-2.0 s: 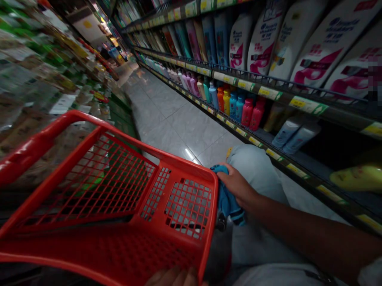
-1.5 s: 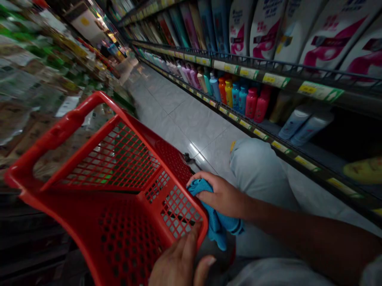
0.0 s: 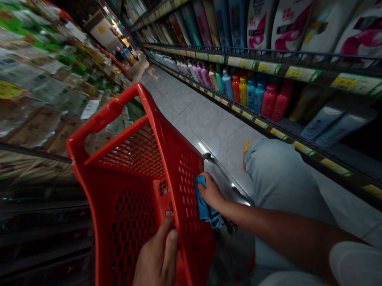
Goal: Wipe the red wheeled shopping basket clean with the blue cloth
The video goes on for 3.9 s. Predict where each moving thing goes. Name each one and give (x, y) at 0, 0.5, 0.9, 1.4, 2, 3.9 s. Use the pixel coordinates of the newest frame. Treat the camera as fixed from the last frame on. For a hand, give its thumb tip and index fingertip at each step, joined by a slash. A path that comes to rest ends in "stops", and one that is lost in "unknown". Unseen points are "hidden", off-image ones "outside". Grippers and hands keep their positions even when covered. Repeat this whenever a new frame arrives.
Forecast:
red wheeled shopping basket: (148, 192) (146, 189) (145, 179) (146, 180) (150, 179) (131, 212)
blue cloth: (206, 205) (199, 190) (196, 174) (196, 169) (197, 158) (251, 124)
right hand: (196, 181)/(194, 175) (194, 172)/(191, 167) (193, 161)/(190, 154) (192, 157)/(188, 151) (194, 144)/(192, 139) (188, 104)/(190, 97)

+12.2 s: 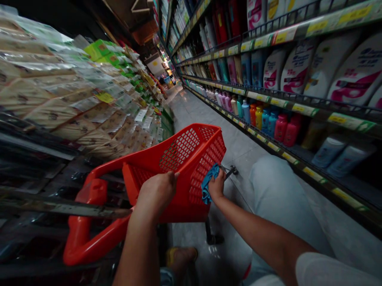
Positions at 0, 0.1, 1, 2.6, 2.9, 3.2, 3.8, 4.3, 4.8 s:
red wheeled shopping basket: (167, 179) (165, 181) (162, 182) (164, 182) (166, 180) (167, 186) (164, 191) (167, 189) (163, 191)
blue cloth: (208, 183) (194, 207) (218, 164) hidden (212, 181) (206, 164) (227, 165) (243, 167) (246, 185)
left hand: (174, 176)/(172, 184) (174, 177)/(171, 183) (172, 180)/(170, 188) (174, 175)/(170, 184) (171, 179)/(168, 187) (169, 185)/(165, 192) (164, 199)/(160, 204) (156, 203)/(153, 209) (236, 169)/(231, 174)
right hand: (211, 180)/(214, 168) (199, 197)/(198, 183) (223, 153)/(222, 147) unknown

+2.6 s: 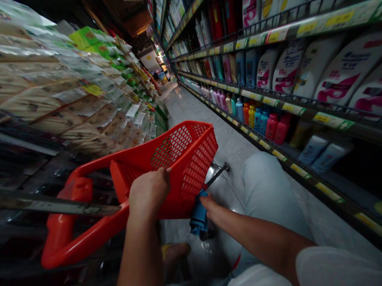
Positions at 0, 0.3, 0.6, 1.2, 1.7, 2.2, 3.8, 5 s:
red wheeled shopping basket: (156, 176) (158, 174) (159, 180) (157, 185) (159, 184) (155, 185) (163, 189) (171, 182)
blue cloth: hidden (205, 176) (200, 159) (221, 160) (236, 163) (237, 179) (236, 197) (218, 194)
left hand: (167, 169)/(163, 179) (164, 173)/(160, 181) (161, 179)/(157, 186) (157, 193)/(153, 199) (148, 197)/(145, 203) (228, 164)/(224, 169) (228, 219)/(224, 230) (214, 230)/(203, 225)

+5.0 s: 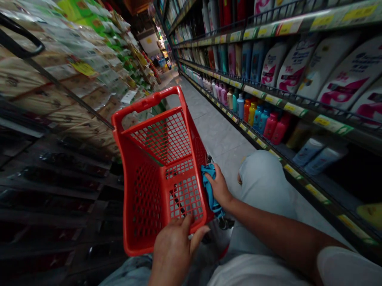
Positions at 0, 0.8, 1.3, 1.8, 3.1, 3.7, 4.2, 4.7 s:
red wheeled shopping basket: (164, 175) (163, 162) (160, 168) (158, 174) (148, 169) (149, 172) stops
blue cloth: (211, 191) (204, 178) (200, 152) (190, 140) (103, 124) (138, 136) (170, 162) (173, 140)
left hand: (204, 226)/(193, 220) (191, 191)/(189, 179) unknown
right hand: (205, 176)/(206, 169) (201, 169)/(198, 158) (198, 145)/(199, 141) (188, 139)/(186, 132) (101, 121)/(103, 123) (124, 151)/(119, 151) (169, 176)/(169, 177) (170, 152)/(173, 156)

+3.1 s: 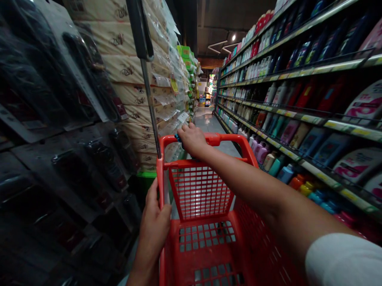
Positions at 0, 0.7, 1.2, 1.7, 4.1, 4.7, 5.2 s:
red wheeled shopping basket: (209, 222) (212, 232) (214, 243) (216, 239) (220, 268) (226, 265) outside
blue cloth: (178, 137) (208, 168) (207, 208) (233, 187) hidden hidden outside
left hand: (167, 202)/(158, 177) (170, 205)/(161, 177) (171, 204)/(161, 176) (173, 205)/(164, 176) (172, 205)/(166, 181) (181, 214)/(164, 186) outside
right hand: (182, 134)/(178, 134) (183, 177)/(175, 173) (200, 231)/(197, 230) (224, 201)/(223, 207) unknown

